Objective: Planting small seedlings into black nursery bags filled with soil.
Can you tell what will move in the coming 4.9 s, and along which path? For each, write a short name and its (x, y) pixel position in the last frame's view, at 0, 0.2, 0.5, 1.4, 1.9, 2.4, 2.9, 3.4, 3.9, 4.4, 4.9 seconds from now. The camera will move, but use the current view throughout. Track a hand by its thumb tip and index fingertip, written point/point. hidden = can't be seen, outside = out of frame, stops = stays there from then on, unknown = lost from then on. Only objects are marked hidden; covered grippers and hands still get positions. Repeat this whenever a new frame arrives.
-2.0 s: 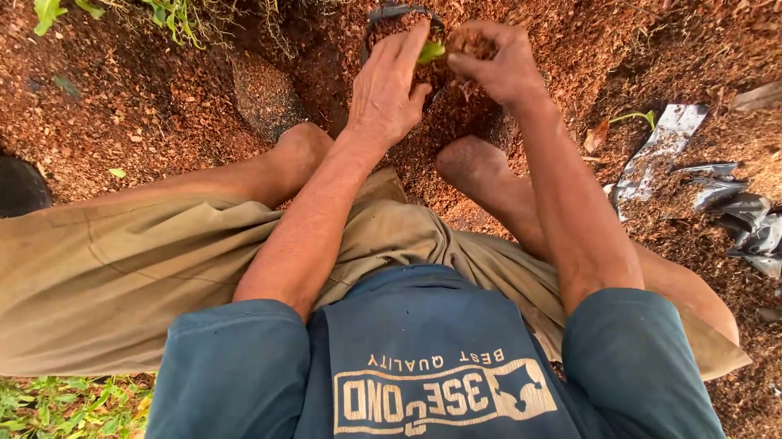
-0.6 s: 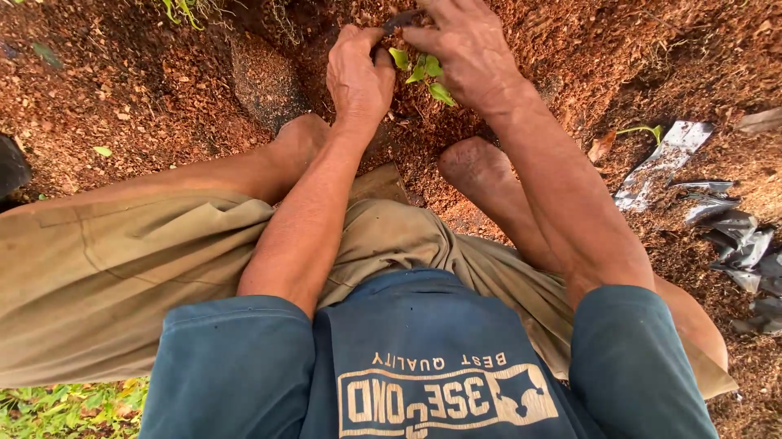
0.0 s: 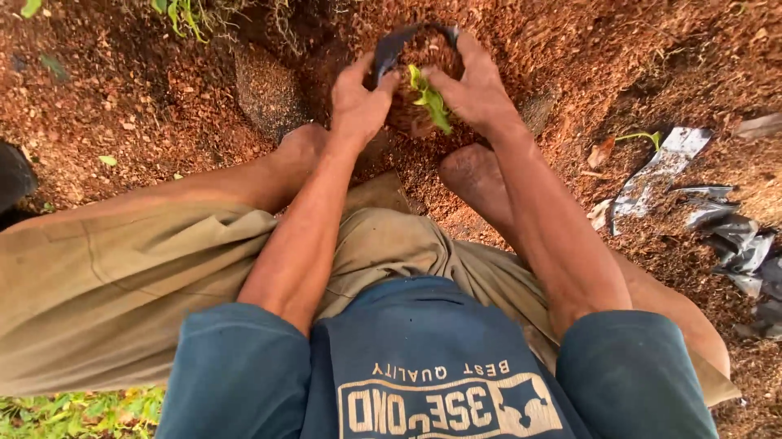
black nursery bag with soil and seedling: (418, 68) (407, 84) (406, 87) (413, 83) (407, 79) (404, 86) (408, 91) (414, 83) (409, 80) (403, 72) (405, 82)
left hand: (390, 71)/(375, 51) (374, 74)/(366, 46) (371, 74)/(369, 54) (418, 97)/(373, 43) (408, 106)/(374, 44) (380, 61)/(382, 43) (386, 79)/(383, 42) (390, 73)/(383, 41) (411, 89)/(379, 34) (403, 89)/(374, 33) (389, 84)/(370, 61)
right hand: (429, 68)/(441, 34) (454, 100)/(445, 70) (457, 8)/outside (457, 90)/(458, 71) (431, 68)/(412, 61) (430, 96)/(418, 46) (450, 55)/(451, 27) (474, 120)/(466, 84) (440, 102)/(446, 67) (427, 67)/(421, 27) (428, 63)/(416, 56)

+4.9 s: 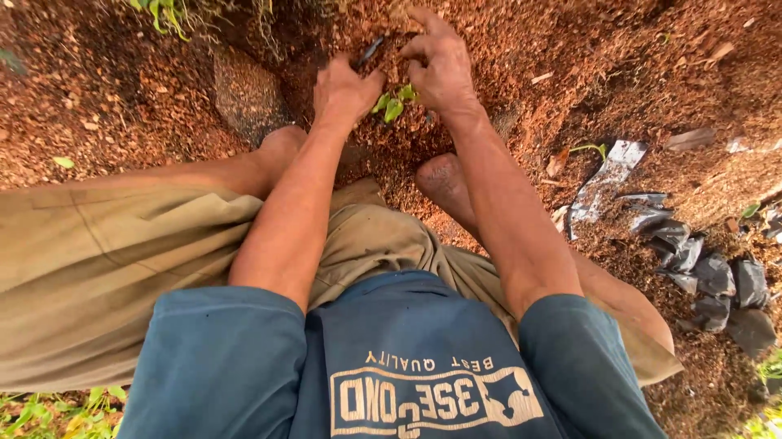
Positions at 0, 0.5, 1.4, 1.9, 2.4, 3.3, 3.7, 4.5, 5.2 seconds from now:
black nursery bag with soil and seedling: (391, 76) (409, 66) (401, 74) (400, 58) (396, 51) (402, 63) (407, 64) (413, 69) (417, 80)
left hand: (375, 77)/(356, 52) (380, 73)/(362, 40) (371, 62)/(370, 21) (398, 92)/(428, 41) (402, 106)/(423, 75) (388, 61)/(376, 26) (377, 57)/(360, 31) (373, 71)/(368, 40) (385, 79)/(389, 25)
right hand: (414, 58)/(403, 50) (425, 77)/(443, 39) (436, 115)/(454, 57) (452, 88)/(442, 74) (440, 53)/(426, 15) (426, 61)/(411, 43) (421, 63)/(433, 43) (502, 47)/outside (459, 113)/(448, 102)

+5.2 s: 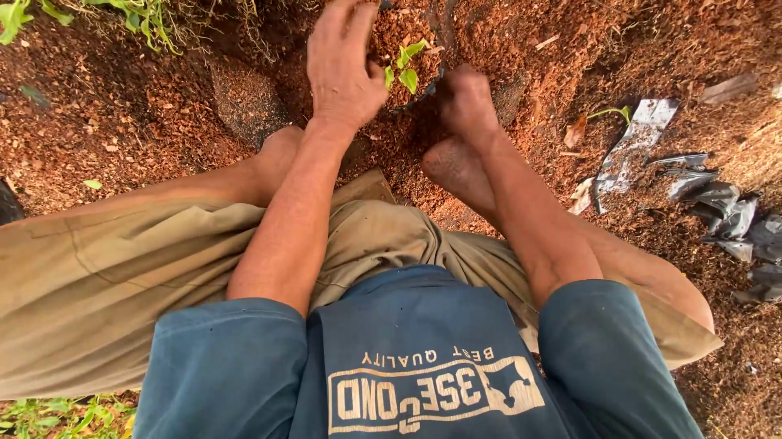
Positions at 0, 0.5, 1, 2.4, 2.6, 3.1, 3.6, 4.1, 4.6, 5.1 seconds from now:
black nursery bag with soil and seedling: (403, 61) (407, 51) (410, 52) (402, 95) (406, 94) (404, 96) (395, 65) (395, 62) (393, 68) (394, 50)
left hand: (371, 64)/(367, 8) (403, 76)/(412, 67) (397, 76)/(374, 28) (386, 81)/(370, 51) (384, 84)/(372, 56) (386, 84)/(376, 55) (395, 55)/(349, 13) (394, 80)/(367, 18) (374, 57)/(367, 21) (370, 45)/(354, 23)
right hand: (455, 91)/(443, 81) (435, 61)/(430, 15) (411, 14)/(392, 16) (437, 129)/(445, 106) (442, 61)/(448, 56) outside (437, 32)/(439, 10) (420, 44)/(402, 41) (424, 61)/(405, 57) (417, 58)/(423, 59)

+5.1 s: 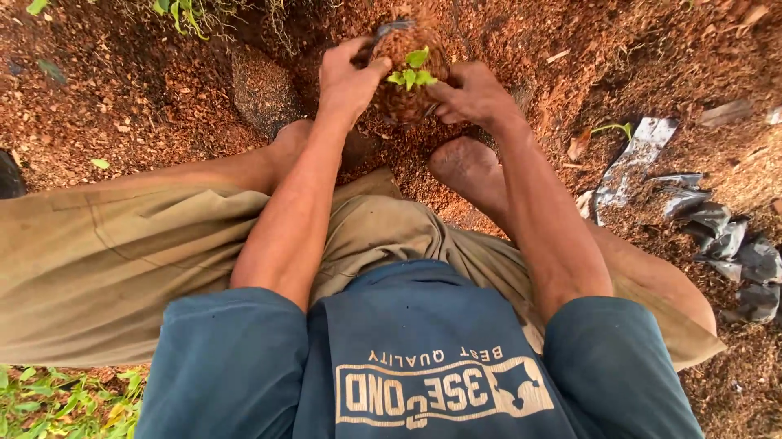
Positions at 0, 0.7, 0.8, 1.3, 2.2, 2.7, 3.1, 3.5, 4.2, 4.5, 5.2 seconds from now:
black nursery bag with soil and seedling: (407, 71) (438, 101) (450, 95) (38, 137) (135, 207) hidden hidden hidden hidden hidden hidden
bunch of empty black nursery bags: hidden (282, 194) (282, 194) (282, 194) (282, 194) (282, 194) (282, 194) (282, 194) (473, 71) (515, 97) (508, 110)
left hand: (386, 65)/(371, 43) (420, 89)/(407, 55) (444, 76)/(428, 49) outside (129, 239)/(139, 224) unknown
right hand: (428, 80)/(434, 81) (447, 92)/(451, 95) (473, 88)/(476, 102) (354, 217)/(362, 200) (386, 281)/(391, 263) (364, 298)/(371, 279) (349, 297)/(356, 278) (384, 198)/(389, 186) outside/(512, 8) (523, 41)/(537, 17) (443, 148)/(456, 107)

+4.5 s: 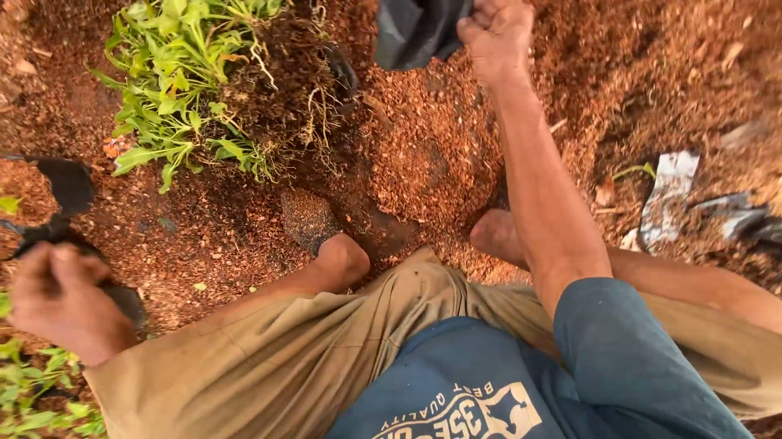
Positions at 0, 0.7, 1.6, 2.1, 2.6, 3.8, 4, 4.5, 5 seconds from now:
black nursery bag: hidden (393, 118) (401, 193) (398, 183) (388, 160) (398, 139) (403, 141) (408, 154) (375, 137)
bunch of empty black nursery bags: (418, 30) (434, 58) (425, 42) (349, 38) stops
left hand: (73, 256)/(70, 248) (398, 106)/(376, 87) (378, 176)/(374, 144) (388, 166)/(374, 137) (383, 159)/(352, 136) (390, 174)/(395, 155) (395, 179)/(397, 163) (380, 176)/(386, 141) (361, 153)/(352, 110)
right hand: (462, 21)/outside (415, 123)/(416, 85) (431, 88)/(438, 57) outside unknown

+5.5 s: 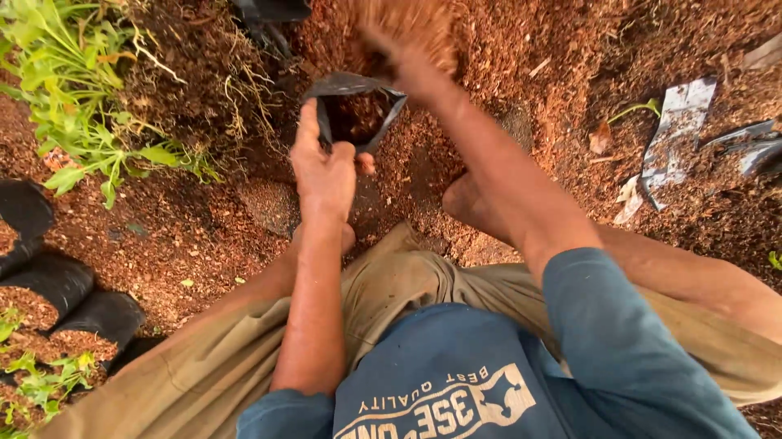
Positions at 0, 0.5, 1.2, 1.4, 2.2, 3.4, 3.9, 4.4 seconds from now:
black nursery bag: (354, 112) (381, 140) (383, 130) (376, 124) (369, 133) (370, 144) stops
left hand: (345, 147)/(322, 89) (371, 169)/(347, 122) (380, 162)/(354, 113) (383, 162)/(357, 116) (364, 157)/(351, 111) outside outside outside

